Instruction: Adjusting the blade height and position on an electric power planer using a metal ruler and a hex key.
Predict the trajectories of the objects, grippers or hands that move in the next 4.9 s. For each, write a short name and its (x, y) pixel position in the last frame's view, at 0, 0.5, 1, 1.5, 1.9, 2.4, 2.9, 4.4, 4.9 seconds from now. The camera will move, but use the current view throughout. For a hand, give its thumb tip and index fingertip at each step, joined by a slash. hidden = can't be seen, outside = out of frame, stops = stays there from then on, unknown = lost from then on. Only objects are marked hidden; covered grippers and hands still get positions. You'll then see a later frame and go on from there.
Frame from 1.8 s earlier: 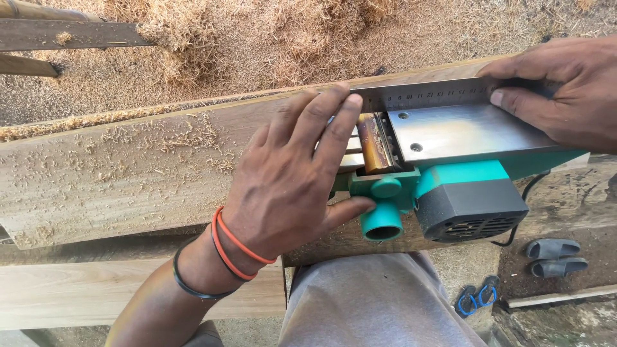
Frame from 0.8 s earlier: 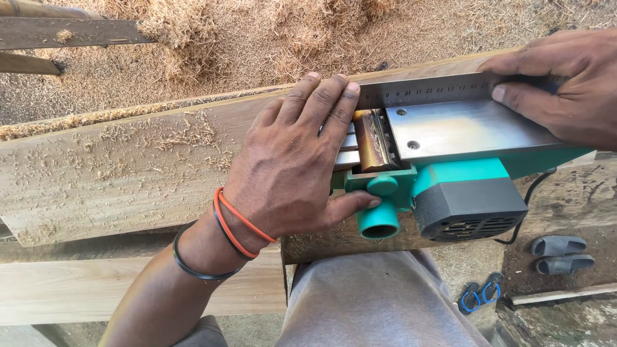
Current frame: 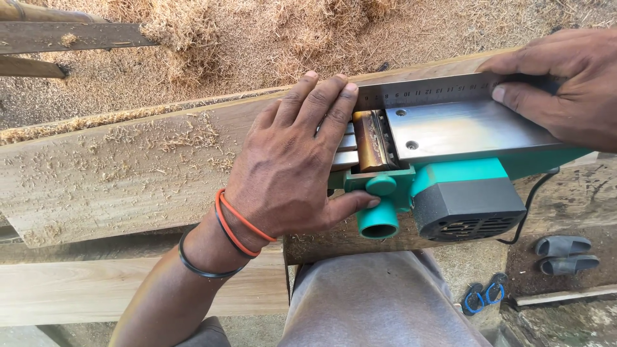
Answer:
steel ruler: (432, 91) (444, 120) (444, 138) stops
left hand: (374, 201)/(344, 82) (375, 208)/(350, 115) (372, 201)/(353, 132) (370, 200)/(352, 132) (370, 201)/(356, 134) stops
right hand: (499, 91)/(488, 69) (527, 122)/(510, 100) (521, 142)/(499, 124) (518, 137)/(499, 119) stops

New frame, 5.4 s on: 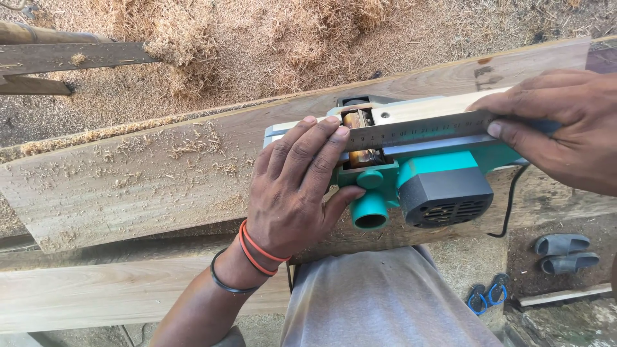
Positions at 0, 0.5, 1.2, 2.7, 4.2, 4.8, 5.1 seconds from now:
steel ruler: (424, 130) (432, 132) (447, 122) outside (615, 14) stops
teal electric planer: (412, 153) (416, 156) (433, 150) (439, 150) (422, 157) (417, 154) (416, 150)
T-handle hex wrench: hidden hidden hidden (530, 108) (612, 91) (389, 111) (396, 103)
left hand: (363, 192)/(344, 128) (370, 191)/(349, 125) (372, 185)/(380, 151) (369, 192)/(362, 152) (361, 213)/(372, 156) (361, 210)/(372, 152) (362, 207)/(372, 152)
right hand: (495, 129)/(481, 109) (498, 124)/(484, 103) (506, 113)/(486, 88) (588, 106)/(595, 96) outside (388, 107)/(391, 104) (381, 85)/(399, 90)

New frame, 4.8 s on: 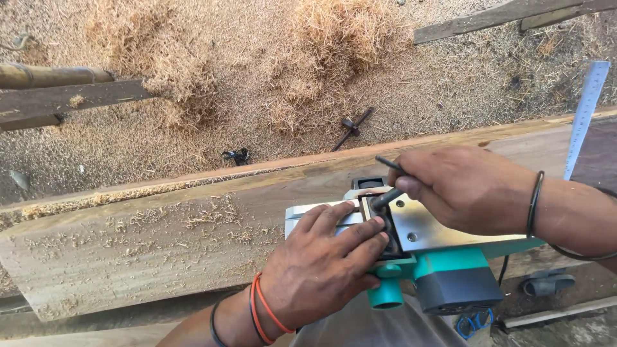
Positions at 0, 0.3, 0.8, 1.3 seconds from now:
right hand: (396, 193)/(397, 184) (389, 171)/(404, 172) (390, 171)/(408, 166) (385, 188)/(404, 169)

